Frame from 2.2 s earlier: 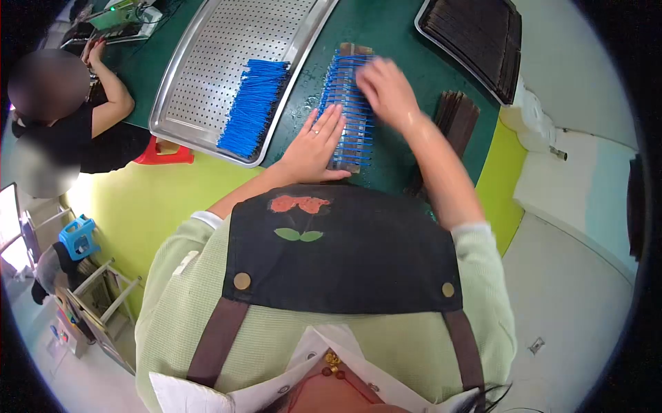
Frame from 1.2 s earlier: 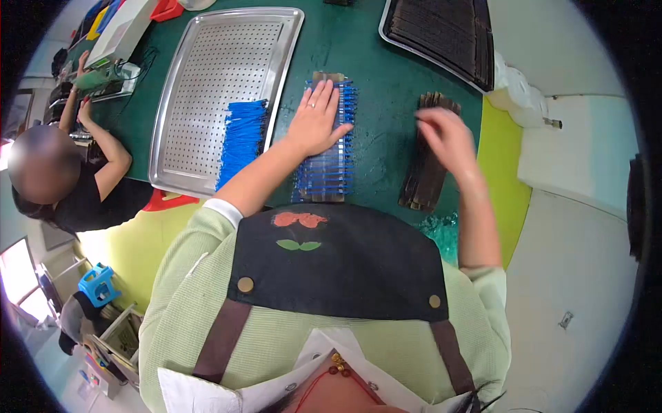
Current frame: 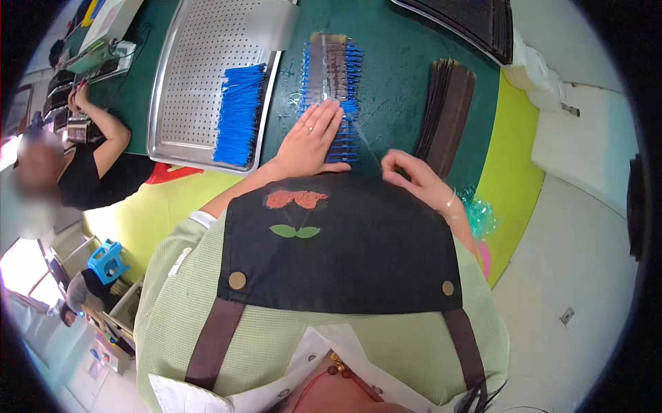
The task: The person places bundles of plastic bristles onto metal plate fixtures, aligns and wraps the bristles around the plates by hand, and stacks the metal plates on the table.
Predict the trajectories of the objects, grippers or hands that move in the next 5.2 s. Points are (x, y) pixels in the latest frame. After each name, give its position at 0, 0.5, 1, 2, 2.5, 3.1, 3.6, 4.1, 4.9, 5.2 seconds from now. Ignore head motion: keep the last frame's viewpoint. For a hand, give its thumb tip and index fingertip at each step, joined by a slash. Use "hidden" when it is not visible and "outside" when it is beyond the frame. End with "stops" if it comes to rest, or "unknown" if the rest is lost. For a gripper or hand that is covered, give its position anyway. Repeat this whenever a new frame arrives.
bundle of blue plastic bristles: (346, 107) hidden hidden (319, 209) (311, 197) (318, 193) (317, 179) (290, 160) (245, 155) (244, 153)
left hand: (348, 163)/(341, 111) (347, 157)/(341, 112) (320, 100)/(314, 92) (347, 164)/(352, 180) (298, 131)/(319, 162) (291, 132)/(320, 156) (300, 137)/(328, 163) (277, 122)/(305, 147) (245, 118)/(250, 128) (244, 122)/(249, 129)
right hand: (388, 178)/(394, 176) (482, 207)/(476, 198) (485, 186)/(494, 165) (320, 187)/(297, 164) (325, 216)/(305, 135) (319, 204)/(303, 132) (311, 162)/(316, 122) (296, 141)/(302, 114) (247, 169)/(222, 116) (249, 169)/(217, 121)

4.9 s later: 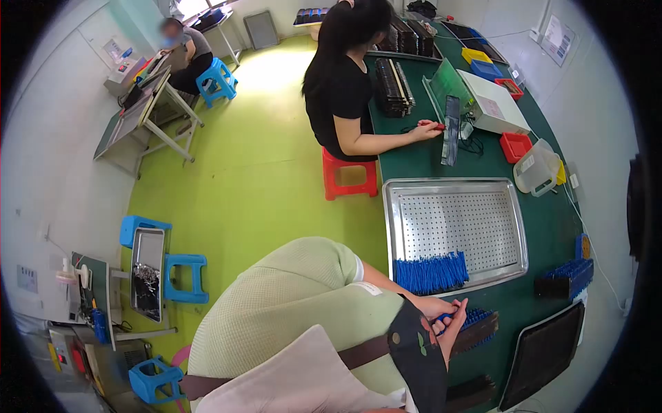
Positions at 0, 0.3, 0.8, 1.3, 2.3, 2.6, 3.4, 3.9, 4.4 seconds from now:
bundle of blue plastic bristles: (442, 318) (442, 317) (444, 316) (450, 313) (459, 256) (463, 260) (471, 270) stops
brown metal plate: (471, 335) (471, 335) (471, 335) (471, 335) (471, 335) (471, 335) (471, 335) (467, 337) (474, 368)
left hand: (460, 307)/(457, 315) (458, 307)/(455, 314) (460, 308)/(456, 312) (462, 304)/(457, 310) (453, 261)/(460, 259) (460, 252)/(467, 254) (465, 265)/(479, 267) (468, 263)/(479, 257) (445, 323)/(462, 319)
right hand: (429, 319)/(467, 298) (429, 320)/(466, 298) (431, 318)/(468, 299) (455, 310)/(470, 301) (439, 339)/(468, 339) (438, 346)/(466, 348) (433, 362)/(458, 366) (433, 348)/(460, 352) (442, 379)/(466, 385)

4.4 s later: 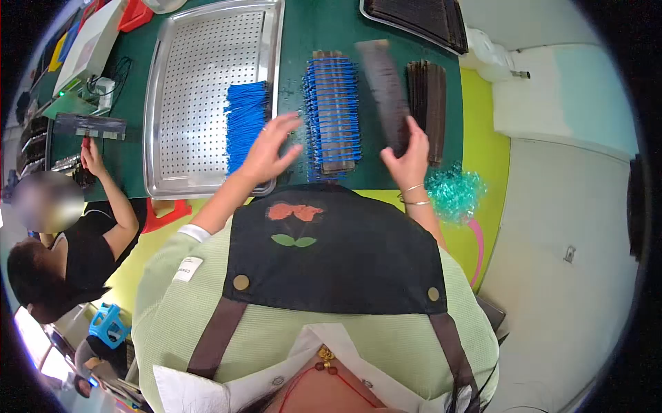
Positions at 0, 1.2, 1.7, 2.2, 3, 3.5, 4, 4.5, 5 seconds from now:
bundle of blue plastic bristles: (335, 112) (335, 112) (335, 112) (335, 112) (335, 112) (335, 112) (335, 112) (356, 105) (362, 113)
strip of clear green tape: hidden hidden hidden hidden hidden hidden hidden (371, 131) (464, 206)
left hand: (301, 148)/(301, 122) (335, 137)/(342, 125) unknown
right hand: (388, 148)/(407, 117) (322, 60)/(315, 50) (320, 52)/(324, 50) (325, 61)/(328, 59) (469, 197)/(472, 197) (406, 74)/(404, 68) (339, 53)/(340, 51) (395, 157)/(398, 154) (468, 209)/(467, 209)

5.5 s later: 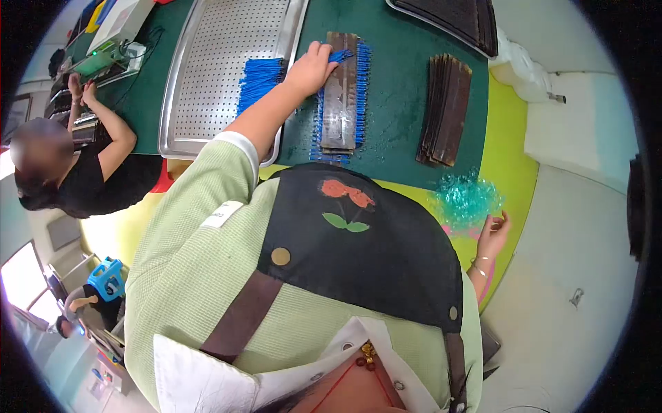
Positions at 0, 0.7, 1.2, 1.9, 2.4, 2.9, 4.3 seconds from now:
bundle of blue plastic bristles: (335, 57) (259, 141) (256, 50) (248, 43) (248, 43) (248, 43) hidden
left hand: (339, 66)/(333, 51) (290, 118)/(303, 122) (267, 57)/(269, 54) (301, 68)/(308, 60) (280, 59)/(284, 55) (257, 54)/(263, 46) (260, 157)/(252, 138)
right hand: (490, 215)/(501, 211) (302, 121)/(274, 104) (332, 118)/(345, 85) (328, 121)/(345, 87) (328, 122)/(345, 88) (326, 122)/(344, 88) (442, 82)/(468, 66)

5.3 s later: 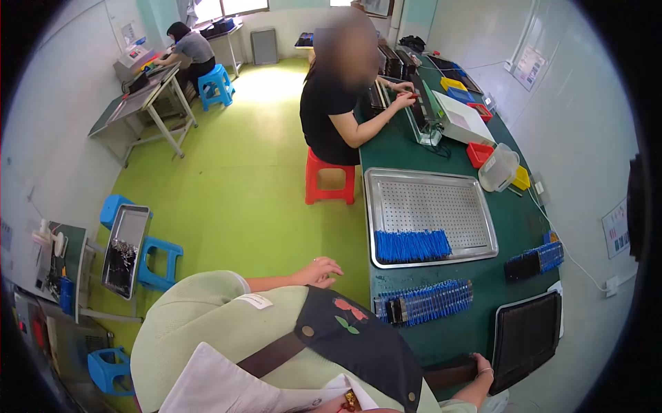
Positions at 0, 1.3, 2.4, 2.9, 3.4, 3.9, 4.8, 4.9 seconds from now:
left hand: (333, 281)/(342, 273) (310, 268)/(312, 265) (325, 277)/(328, 274) (341, 276)/(347, 270) (404, 319)/(436, 306) (403, 316)/(437, 302) (409, 307)/(436, 296) (411, 296)/(433, 283)
right hand: (477, 353)/(473, 360) (477, 352)/(469, 359) (474, 357)/(469, 361) (480, 342)/(480, 349) (475, 287)/(479, 283) (469, 288)/(470, 288) outside outside

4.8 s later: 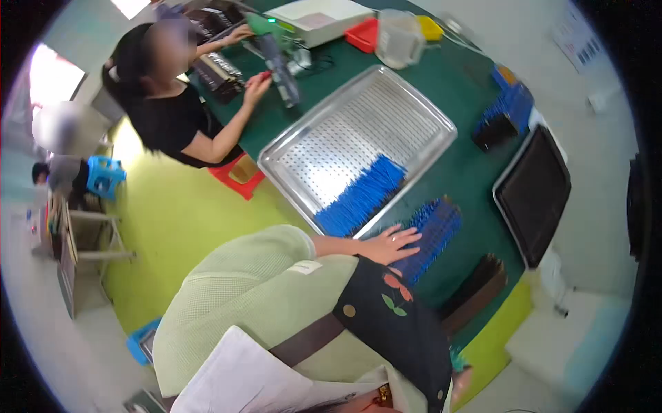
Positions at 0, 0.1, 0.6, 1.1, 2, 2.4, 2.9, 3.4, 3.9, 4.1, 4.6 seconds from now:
stack of brown metal plates: (472, 296) (472, 296) (480, 299) (480, 304) (479, 295) (483, 290) (487, 286) (483, 292) (490, 285) stops
left hand: (398, 275)/(417, 246) (392, 266)/(406, 237) (355, 275)/(357, 255) (363, 282)/(366, 262) (467, 310)/(456, 285) (467, 314)/(459, 285) (475, 308)/(460, 281) (464, 308)/(455, 296) (481, 301)/(463, 285) (483, 299)/(465, 282) (478, 309)/(464, 286)
right hand: (457, 377)/(466, 374) (476, 349)/(490, 344) (476, 281)/(502, 278) (482, 281)/(502, 285) (470, 301)/(473, 292) (483, 306)/(469, 298) (490, 300)/(473, 292) (476, 310)/(468, 303) (485, 301)/(472, 293) (488, 298)/(476, 290) (480, 290)/(495, 280)

